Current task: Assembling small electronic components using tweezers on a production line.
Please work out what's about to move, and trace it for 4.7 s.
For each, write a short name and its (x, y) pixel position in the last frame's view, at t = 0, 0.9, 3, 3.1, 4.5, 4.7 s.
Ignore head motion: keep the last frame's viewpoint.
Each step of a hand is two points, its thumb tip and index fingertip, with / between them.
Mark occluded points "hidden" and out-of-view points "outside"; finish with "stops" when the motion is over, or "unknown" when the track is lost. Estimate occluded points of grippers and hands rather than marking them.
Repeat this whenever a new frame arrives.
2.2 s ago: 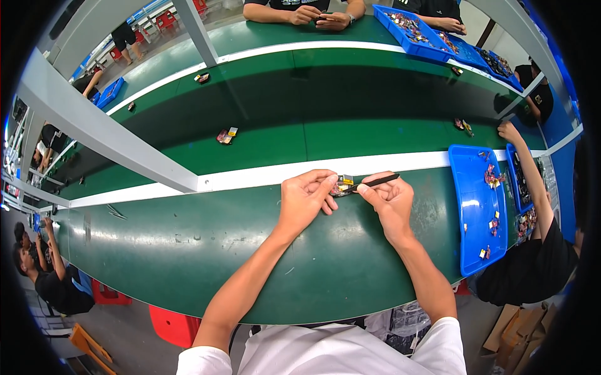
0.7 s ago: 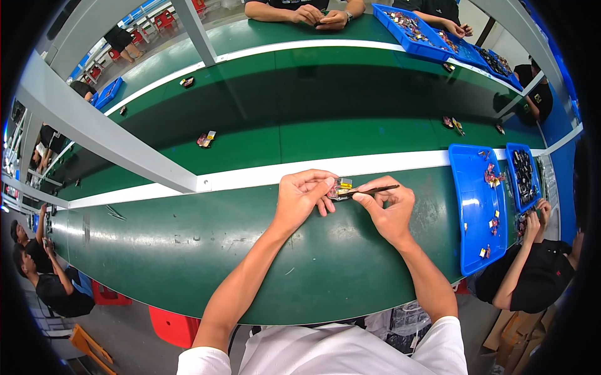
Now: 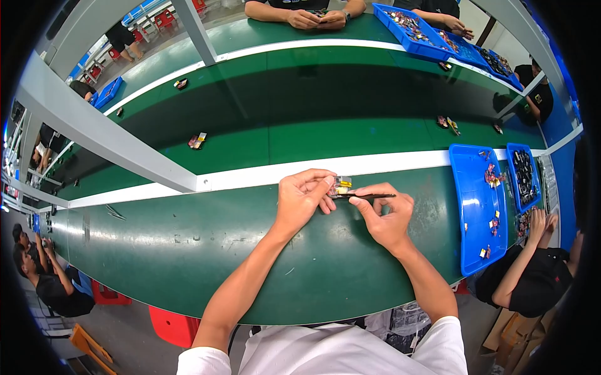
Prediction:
black tweezers: (370, 196) (365, 198) (394, 140) (398, 140) hidden hidden
small black electronic module with battery: (341, 187) (341, 184) (227, 154) stops
left hand: (331, 178)/(335, 176) (338, 184)/(337, 177) (307, 165)/(300, 166) (309, 164)/(301, 166) (379, 188)/(397, 158) (392, 203)/(408, 171)
right hand: (354, 197)/(359, 191) (353, 199)/(355, 199) (374, 143)/(383, 140) (377, 139)/(385, 137) (298, 93)/(274, 68) (295, 98)/(282, 76)

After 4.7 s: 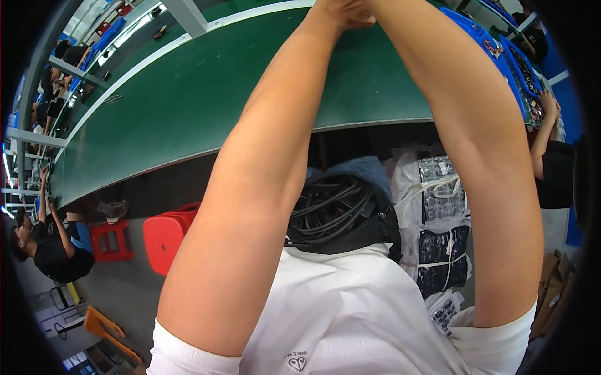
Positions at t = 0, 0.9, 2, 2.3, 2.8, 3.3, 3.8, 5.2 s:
black tweezers: hidden (272, 27) (276, 23) (279, 24) outside (395, 9) (401, 6) (368, 15)
left hand: (396, 11)/outside (383, 50)/(397, 24) (383, 57)/(389, 34) (384, 58)/(390, 34) (363, 33)/(369, 25) outside outside (329, 17)/(333, 18)
right hand: outside (284, 27)/(271, 14) (286, 28)/(287, 22) (287, 28)/(289, 22) outside (390, 7)/(390, 5) (398, 1)/(395, 3) (359, 18)/(363, 13)

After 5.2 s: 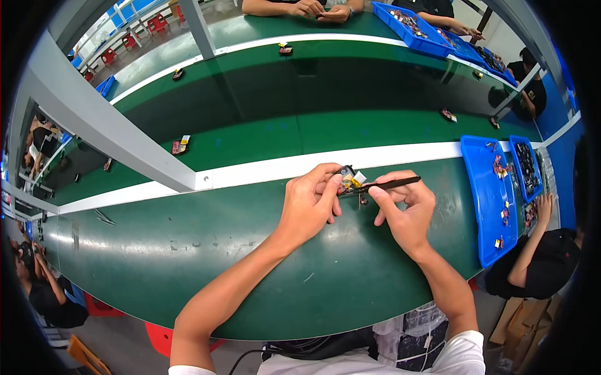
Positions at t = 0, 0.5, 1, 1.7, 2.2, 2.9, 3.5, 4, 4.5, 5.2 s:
black tweezers: (387, 185) (385, 182) (386, 180) (388, 191) (384, 198) (385, 196) (384, 205) (385, 206) (383, 212) (384, 187)
black electronic module with dangling wired board: (350, 180) (353, 182) (354, 184) (354, 189) (352, 193) (352, 194) (351, 192) (354, 190) (353, 188) (311, 141)
left hand: (340, 178)/(344, 172) (344, 182)/(347, 171) (344, 184)/(347, 171) (344, 180)/(354, 180) (344, 180)/(354, 180) (344, 182)/(352, 180) (343, 180)/(351, 177) (348, 183)/(356, 170) (349, 184)/(354, 171) (301, 128)/(300, 125)
right hand: (375, 188)/(381, 180) (374, 186)/(378, 179) (377, 183)/(379, 180) (373, 194)/(378, 187) (370, 198)/(372, 195) (370, 199)/(376, 193) (369, 205)/(375, 199) (371, 203)/(374, 201) (371, 206)/(372, 205) (374, 190)/(381, 184)

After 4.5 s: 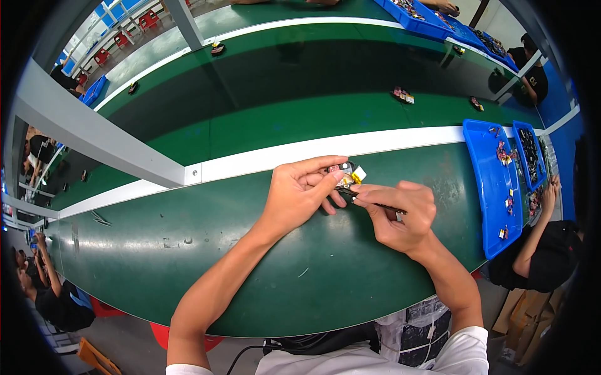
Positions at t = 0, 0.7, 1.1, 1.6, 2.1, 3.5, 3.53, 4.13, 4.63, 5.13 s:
black tweezers: (377, 204) (378, 177) (366, 186) (360, 186) (383, 158) (382, 169) stops
black electronic module with dangling wired board: (347, 177) (302, 128) (238, 110) stops
small black electronic module with battery: (403, 95) (403, 95) (403, 95) (386, 94) (361, 153) (347, 184) stops
left hand: (340, 174)/(346, 160) (288, 115)/(288, 112) (293, 66)/(288, 61) (366, 84)/(358, 89) (333, 135)/(328, 138) (342, 172)/(341, 166) (342, 172)/(341, 166) (343, 174)/(343, 167) (344, 173)/(342, 167) (344, 169)/(345, 168)
right hand: (365, 198)/(365, 197) (367, 180)/(374, 174) (351, 184)/(357, 178) (354, 185)/(358, 183) (373, 163)/(379, 160) (370, 175)/(374, 168) (370, 175)/(374, 168) (373, 175)/(376, 168) stops

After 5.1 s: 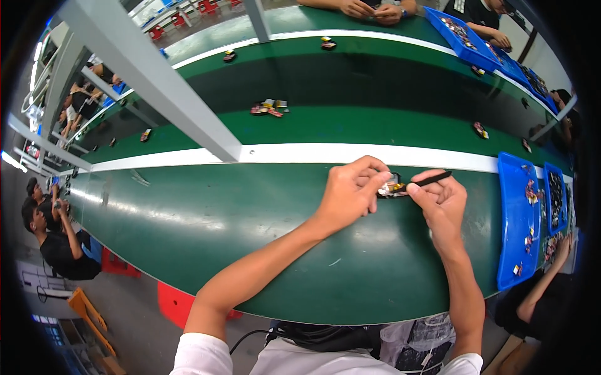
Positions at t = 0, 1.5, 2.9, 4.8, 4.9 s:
black tweezers: (424, 182) (416, 192) (412, 198) (466, 178) (464, 177)
small black electronic module with battery: (392, 186) (390, 182) (387, 182) (308, 128) (308, 128)
left hand: (386, 176)/(387, 175) (378, 171)/(381, 172) (378, 170)/(381, 171) (242, 170)/(246, 176) (218, 157)/(222, 161)
right hand: (412, 187)/(416, 180) (403, 192)/(409, 186) (400, 196)/(405, 194) (457, 177)/(461, 171) (457, 177)/(461, 171)

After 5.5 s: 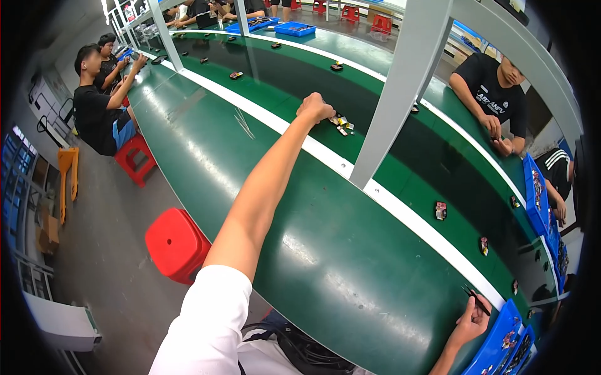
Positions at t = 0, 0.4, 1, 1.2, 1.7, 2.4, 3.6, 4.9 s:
black tweezers: (477, 300) (476, 302) (476, 302) (471, 303) (459, 303) (495, 318) (519, 356) (479, 346)
black electronic module with dangling wired board: (338, 121) (320, 107) (346, 142) (428, 181) (548, 222) (490, 294) (513, 343) (504, 356)
left hand: (332, 114)/(324, 112) (315, 95)/(311, 92) (352, 123)/(357, 109) (441, 162)/(450, 146) (558, 213)/(556, 200) (500, 290)/(502, 284) (431, 279)/(436, 278) (429, 185)/(428, 184)
right hand: (475, 299)/(479, 296) (472, 300)/(477, 298) (470, 300)/(475, 297) (465, 299)/(470, 298) (457, 300)/(457, 300) (491, 309)/(480, 302) (515, 344)/(514, 346) (478, 342)/(459, 346)

